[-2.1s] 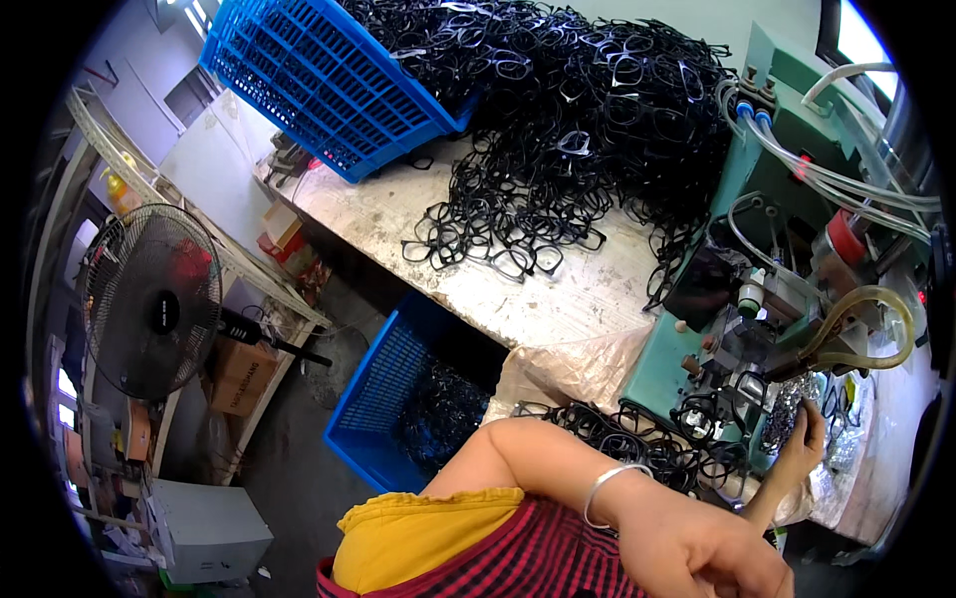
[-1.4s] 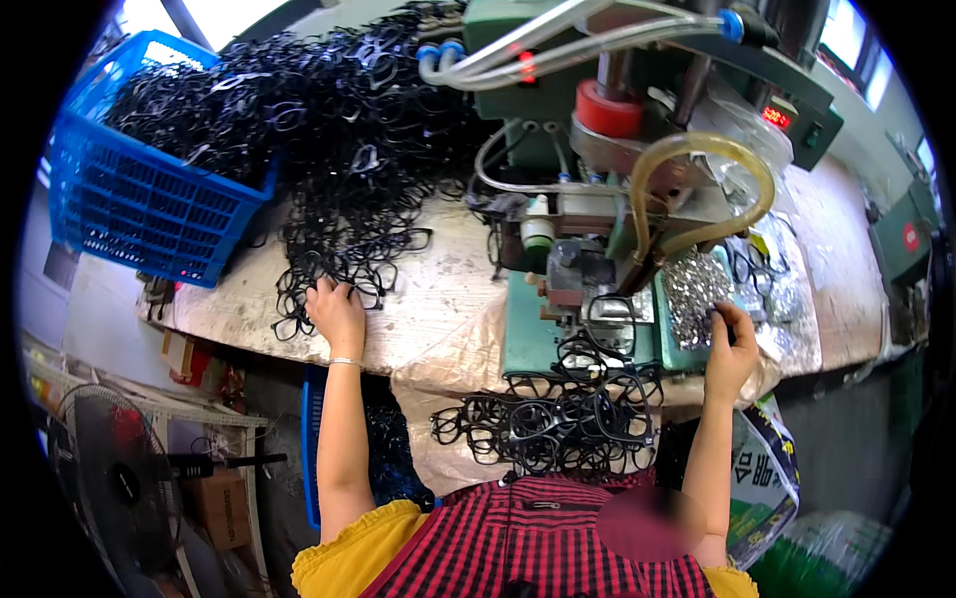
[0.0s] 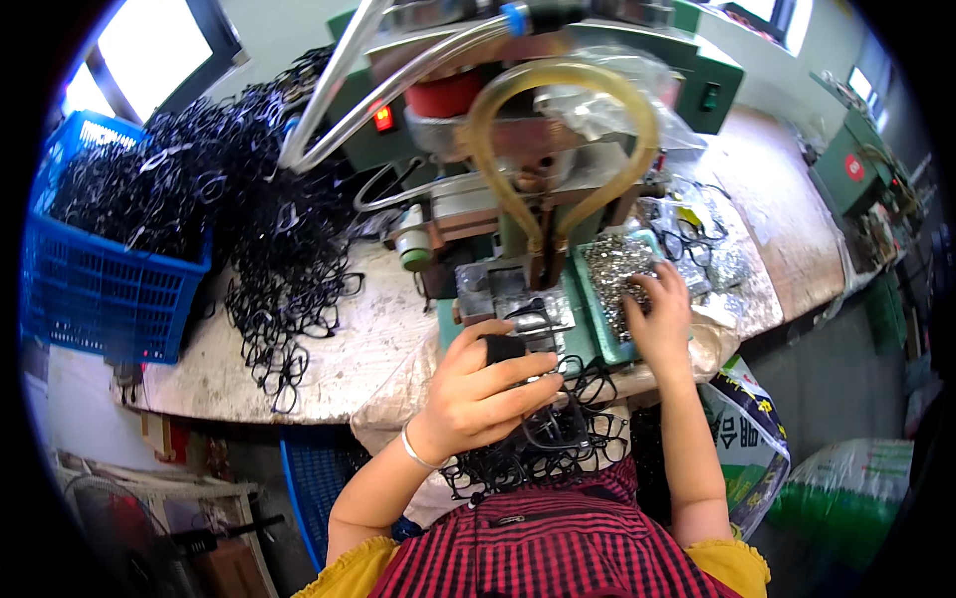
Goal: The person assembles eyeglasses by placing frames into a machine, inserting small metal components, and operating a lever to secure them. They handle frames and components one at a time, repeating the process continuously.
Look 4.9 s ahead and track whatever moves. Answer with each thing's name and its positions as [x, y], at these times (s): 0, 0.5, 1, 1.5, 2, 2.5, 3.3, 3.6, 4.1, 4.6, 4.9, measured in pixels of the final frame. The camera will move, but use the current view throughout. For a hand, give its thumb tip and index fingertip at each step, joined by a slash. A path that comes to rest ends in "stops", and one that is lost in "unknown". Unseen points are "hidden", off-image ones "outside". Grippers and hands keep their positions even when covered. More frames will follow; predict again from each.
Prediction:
black eyeglass frame: [541, 374] [525, 347] [525, 347] [525, 347] [525, 347] hidden hidden hidden hidden hidden hidden
black eyeglass frame: hidden hidden [281, 313] [352, 281] [355, 321] [539, 372] [527, 347] [527, 347] [527, 347] [527, 347] hidden
black eyeglass frame: hidden hidden hidden hidden hidden [399, 299] [399, 299] [401, 298] [376, 311] [364, 313] [419, 345]
left hand: [545, 395]/[555, 381] [501, 421]/[501, 398] [298, 320]/[292, 312] [348, 284]/[350, 283] [357, 323]/[363, 301] [540, 395]/[557, 382] [323, 296]/[322, 286] [392, 293]/[389, 288] [365, 299]/[365, 306] [363, 324]/[364, 296] [454, 352]/[462, 343]
right hand: [631, 300]/[635, 282] [626, 280]/[629, 269] [619, 270]/[621, 263] [614, 308]/[615, 296] [539, 300]/[554, 263] [627, 301]/[633, 281] [643, 283]/[638, 272] [649, 289]/[650, 281] [595, 295]/[597, 283] [539, 299]/[563, 254] [566, 312]/[573, 271]

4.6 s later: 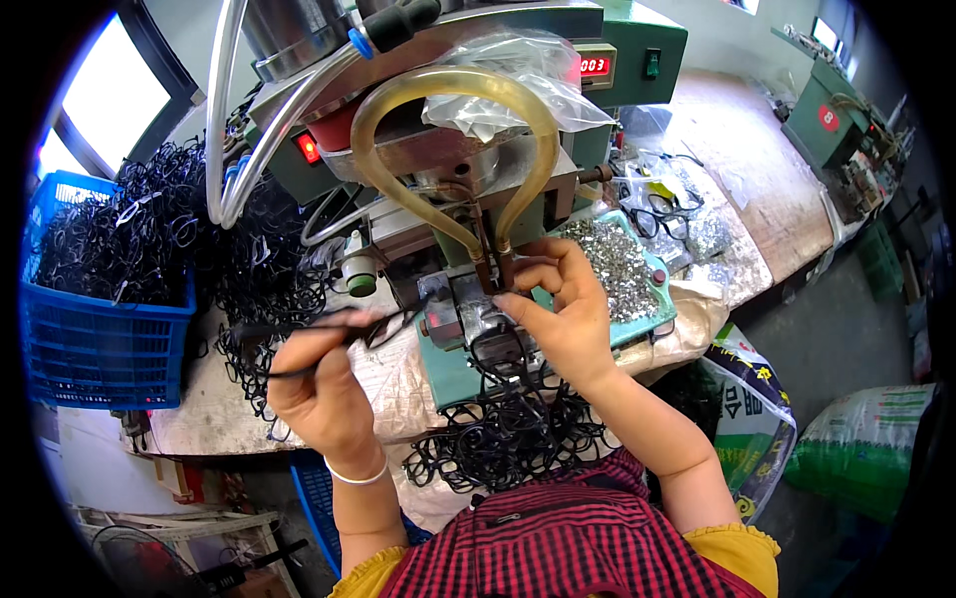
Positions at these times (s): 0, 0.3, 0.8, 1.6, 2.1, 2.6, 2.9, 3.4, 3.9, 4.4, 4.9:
black eyeglass frame: [329, 338] [387, 361] [518, 360] [498, 344] [498, 344] hidden hidden hidden hidden hidden hidden
black eyeglass frame: hidden hidden hidden [329, 333] [352, 309] [369, 374] [467, 409] [519, 390] [494, 347] stops
left hand: [328, 349]/[325, 322] [418, 366]/[423, 356] [525, 398]/[529, 378] [345, 347]/[343, 339] [349, 316]/[355, 306] [460, 441]/[360, 340] [501, 393]/[513, 405] [525, 333]/[548, 384] [419, 397]/[421, 394] [311, 329]/[311, 312] [338, 311]/[325, 312]
right hand: [505, 298]/[524, 250] [535, 307]/[537, 265] [614, 276]/[615, 268] [632, 292]/[632, 283] [527, 286]/[532, 263] [506, 305]/[518, 253] [578, 296]/[576, 263] [621, 261]/[623, 256] [665, 272]/[661, 261] [631, 287]/[634, 279] [543, 292]/[544, 271]

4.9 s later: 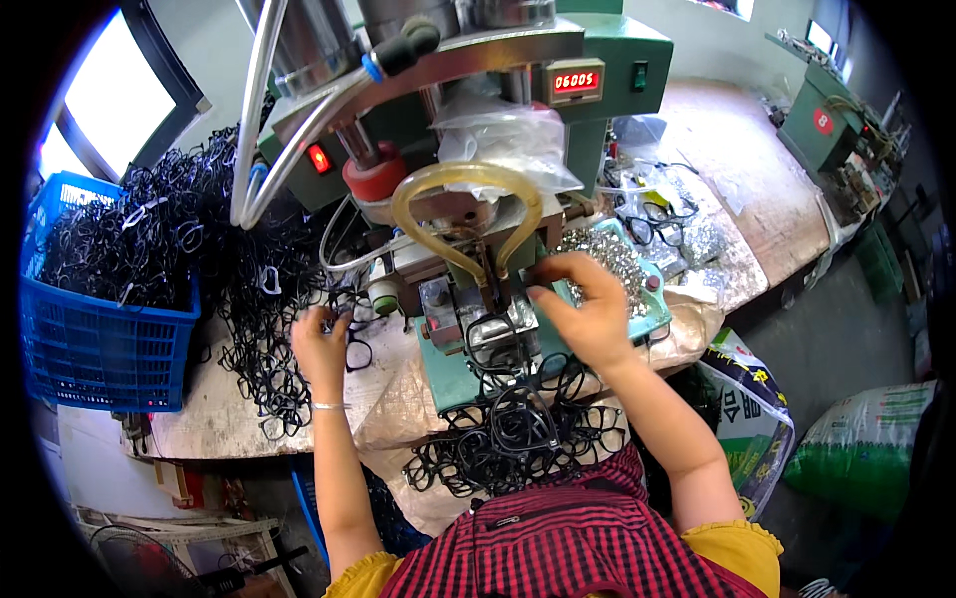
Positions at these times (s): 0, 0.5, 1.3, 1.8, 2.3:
black eyeglass frame: [335, 314] [320, 325] [518, 405] hidden hidden
bunch of black eyeglass frames: [511, 444] [511, 444] [511, 444] [583, 434] [593, 438]
left hand: [343, 316]/[330, 317] [296, 310]/[300, 314] [491, 372]/[525, 410] [603, 488]/[586, 433] [387, 386]/[388, 354]
right hand: [544, 299]/[545, 278] [501, 311]/[519, 258] [617, 282]/[619, 276] [625, 268]/[623, 256] [660, 312]/[660, 299]

